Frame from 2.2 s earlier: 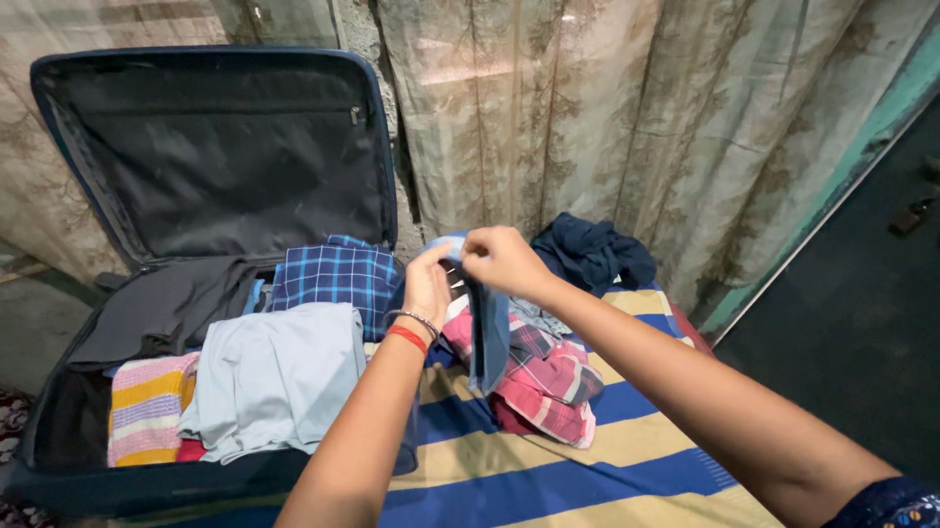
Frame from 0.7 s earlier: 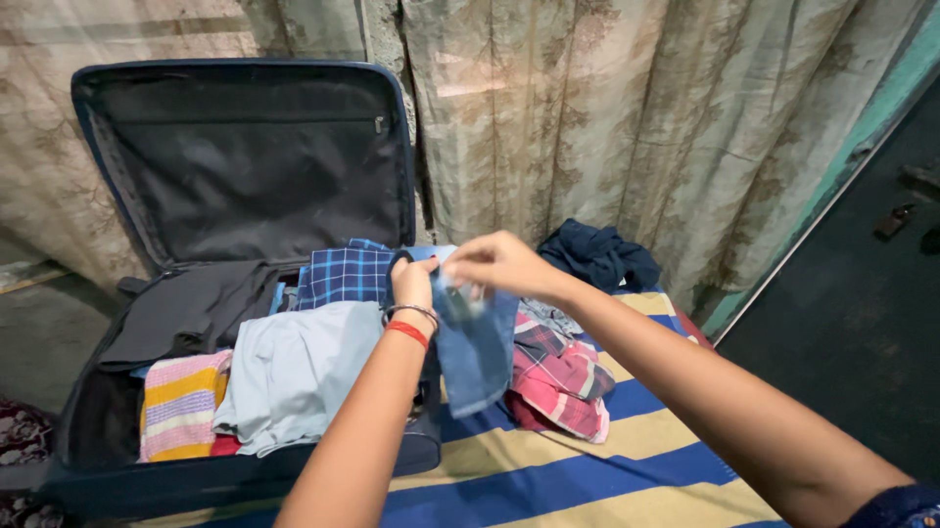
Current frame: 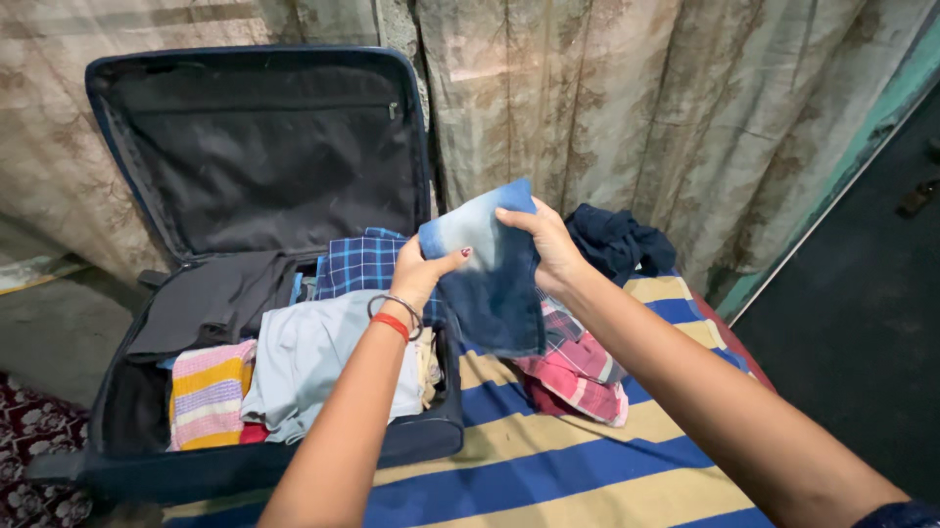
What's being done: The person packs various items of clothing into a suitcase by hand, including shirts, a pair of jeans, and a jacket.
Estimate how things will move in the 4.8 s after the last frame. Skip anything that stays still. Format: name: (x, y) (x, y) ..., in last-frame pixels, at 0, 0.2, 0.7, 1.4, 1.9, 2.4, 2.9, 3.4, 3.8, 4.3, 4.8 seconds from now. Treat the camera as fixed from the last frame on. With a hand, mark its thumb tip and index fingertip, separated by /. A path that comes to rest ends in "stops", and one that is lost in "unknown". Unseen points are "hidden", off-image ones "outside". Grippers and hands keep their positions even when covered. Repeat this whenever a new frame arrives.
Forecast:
faded blue denim jeans: (489, 271) (487, 255) (475, 241) (354, 239) (283, 272) (280, 289) (292, 304) (286, 292) (289, 290) (314, 288) (314, 288)
left hand: (466, 251)/(450, 229) (463, 238)/(431, 206) (430, 198)/(423, 190) (329, 244)/(336, 242) (273, 279)/(238, 250) (294, 301)/(281, 263) (299, 309)/(286, 274) (300, 308)/(290, 276) (298, 301)/(289, 276) (335, 236)/(330, 240) (486, 242)/(480, 244)
right hand: (499, 214)/(497, 202) (504, 200)/(495, 189) (485, 225)/(475, 212) (363, 228)/(363, 232) (300, 280)/(330, 242) (287, 273)/(284, 246) (300, 290)/(304, 273) (296, 292)/(302, 269) (297, 291)/(299, 268) (383, 239)/(382, 221) (534, 229)/(529, 232)

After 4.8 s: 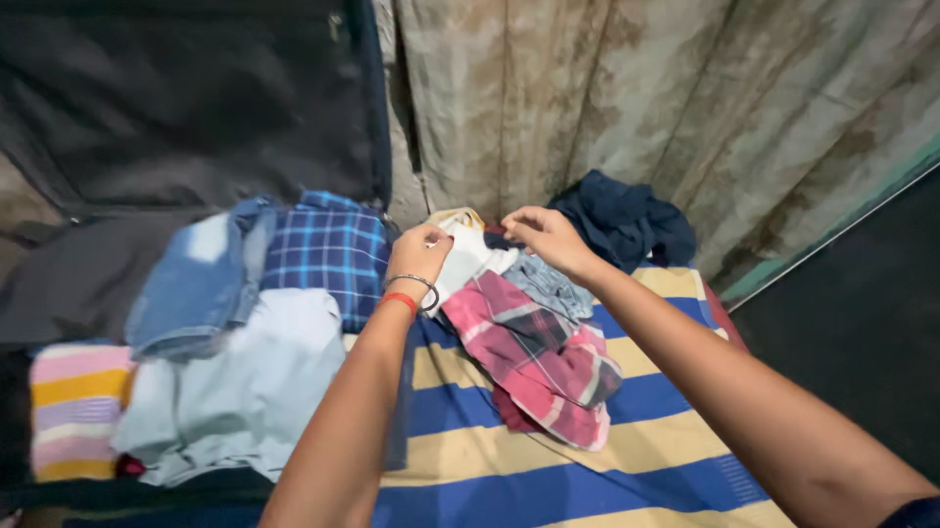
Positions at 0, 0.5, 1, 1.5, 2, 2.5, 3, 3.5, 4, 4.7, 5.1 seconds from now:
white top with yellow trim: (467, 254) (460, 255) (460, 258) (477, 255) (506, 276) (569, 291) (538, 280) (593, 283) (532, 292) (546, 286) (548, 274)
left hand: (450, 238)/(444, 238) (470, 293)/(454, 274) (470, 307)/(457, 289) (471, 300)/(474, 255) (414, 205)/(422, 208) (570, 255)/(548, 201) (491, 200)/(497, 169) (557, 259)/(515, 229) (467, 217)/(470, 197) (456, 167)/(466, 161) (468, 144)/(458, 150)
right hand: (511, 227)/(506, 228) (508, 283)/(496, 266) (523, 280)/(521, 274) (517, 270)/(517, 275) (568, 229)/(571, 221) (590, 228)/(569, 219) (608, 214)/(559, 234) (599, 182)/(582, 157) (666, 202)/(639, 177) (670, 161)/(651, 154) (668, 137)/(664, 122)

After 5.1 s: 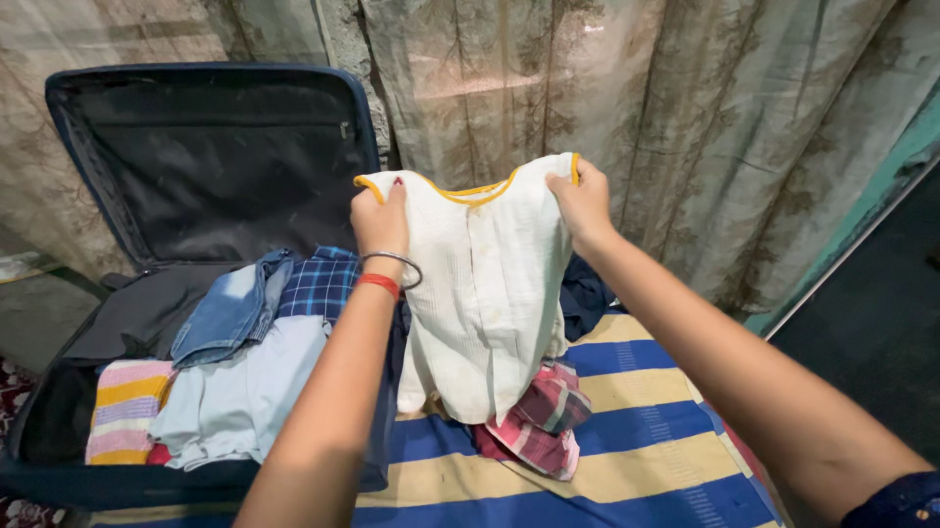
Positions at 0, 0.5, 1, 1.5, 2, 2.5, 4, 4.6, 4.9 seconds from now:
white top with yellow trim: (477, 286) (473, 281) (460, 281) (446, 251) (492, 285) (469, 289) (343, 290) (236, 294) (193, 291)
left hand: (398, 182)/(395, 188) (457, 161)/(468, 171) (387, 157)/(394, 166) (375, 160)/(399, 152) (387, 173)/(454, 212) (448, 224)/(459, 220) (318, 242)/(347, 239) (177, 252)/(211, 237) (97, 261)/(154, 246)
right hand: (547, 175)/(546, 165) (457, 199)/(447, 164) (490, 256)/(487, 241) (476, 231)/(492, 204) (477, 214)/(476, 205) (488, 207)/(479, 193) (332, 260)/(343, 219) (284, 313)/(282, 292) (249, 294)/(251, 280)

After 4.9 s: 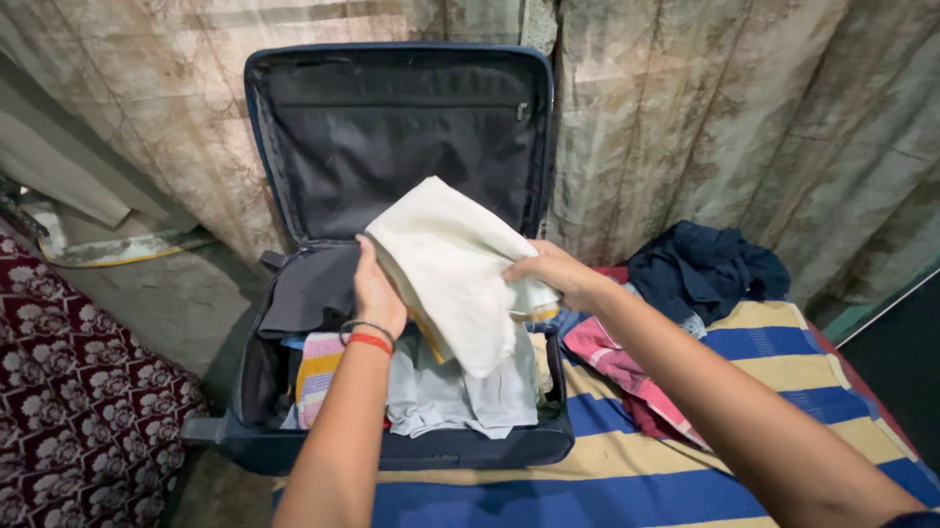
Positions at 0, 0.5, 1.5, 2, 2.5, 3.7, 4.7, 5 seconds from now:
white top with yellow trim: (455, 271) (455, 267) (424, 280) (424, 297) (425, 297) (408, 297) stops
pink plaid shirt: (620, 367) (620, 367) (620, 367) (620, 367) (620, 367) (620, 367) (663, 361) (643, 332)
left hand: (360, 239)/(394, 226) (421, 230)/(429, 220) (412, 263)/(386, 231) (436, 290)/(422, 253) (440, 294)/(423, 256) (584, 271)/(579, 266) (649, 301)/(643, 301) (618, 224)/(621, 228)
right hand: (506, 276)/(494, 262) (481, 274)/(479, 242) (438, 266)/(451, 228) (437, 269)/(438, 246) (439, 277)/(440, 252) (615, 272)/(609, 270) (697, 264)/(704, 267) (720, 243)/(726, 246)

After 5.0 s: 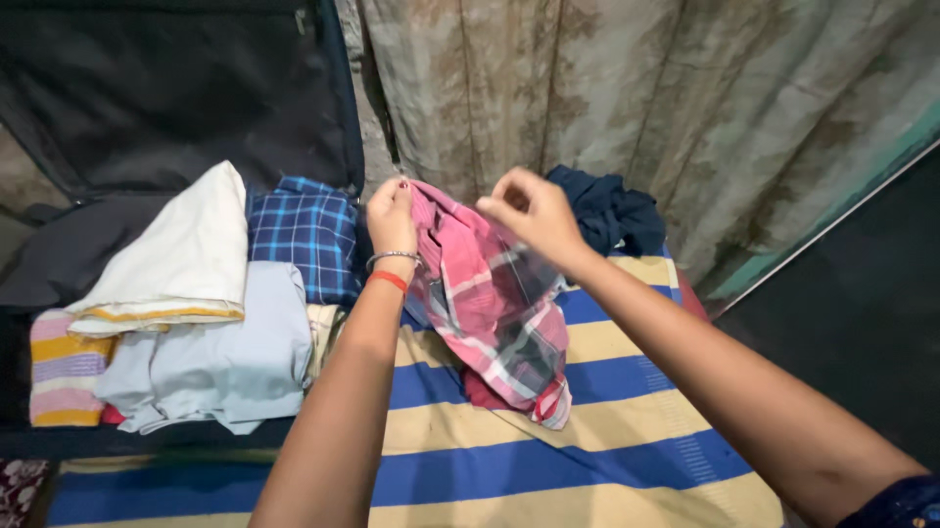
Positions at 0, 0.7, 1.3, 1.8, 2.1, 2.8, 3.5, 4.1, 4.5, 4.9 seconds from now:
pink plaid shirt: (485, 293) (495, 268) (451, 298) (460, 289) (458, 280) (387, 253) (418, 320) (402, 297) (419, 287) (435, 238)
left hand: (404, 179)/(413, 183) (467, 276)/(465, 258) (404, 180)/(418, 187) (429, 177)/(441, 203) (402, 177)/(418, 222) (266, 187)/(261, 211) (378, 215)/(384, 211) (404, 239)/(405, 223) (278, 113)/(269, 111) (291, 124)/(305, 112)
right hand: (484, 207)/(495, 210) (511, 154)/(510, 166) (494, 278)/(476, 253) (481, 203)/(468, 226) (500, 175)/(478, 188) (558, 80)/(538, 120) (403, 157)/(412, 186) (425, 112)/(421, 152) (481, 234)/(487, 208) (587, 67)/(569, 63)

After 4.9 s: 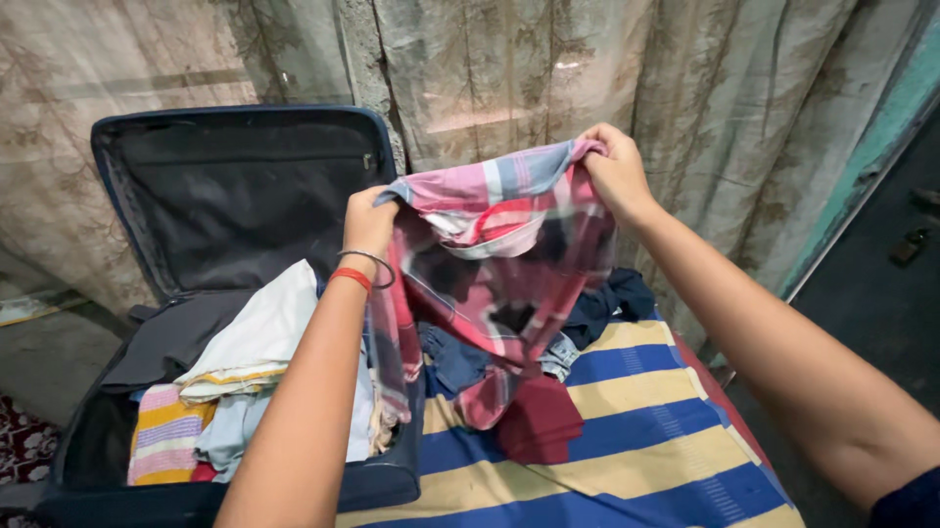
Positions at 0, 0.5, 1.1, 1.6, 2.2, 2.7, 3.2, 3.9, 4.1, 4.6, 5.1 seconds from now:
pink plaid shirt: (492, 271) (508, 306) (490, 307) (450, 295) (450, 288) (475, 316) (480, 330) (486, 326) (489, 344) (488, 334) (480, 343)
left hand: (397, 200)/(404, 193) (428, 214)/(431, 219) (476, 252)/(469, 226) (405, 194)/(392, 177) (367, 196)/(344, 182) (395, 195)/(393, 191) (450, 210)/(451, 214) (398, 246)/(412, 250) (412, 252)/(425, 263) (444, 243)/(454, 254) (437, 228)/(446, 238)
right hand: (585, 155)/(573, 153) (563, 192)/(550, 209) (503, 197)/(490, 196) (477, 344)/(467, 312) (537, 238)/(518, 221) (543, 270)/(529, 249) (490, 230)/(487, 234) (540, 219)/(522, 235) (522, 252)/(512, 268) (519, 228)/(514, 237) (466, 287)/(446, 252)

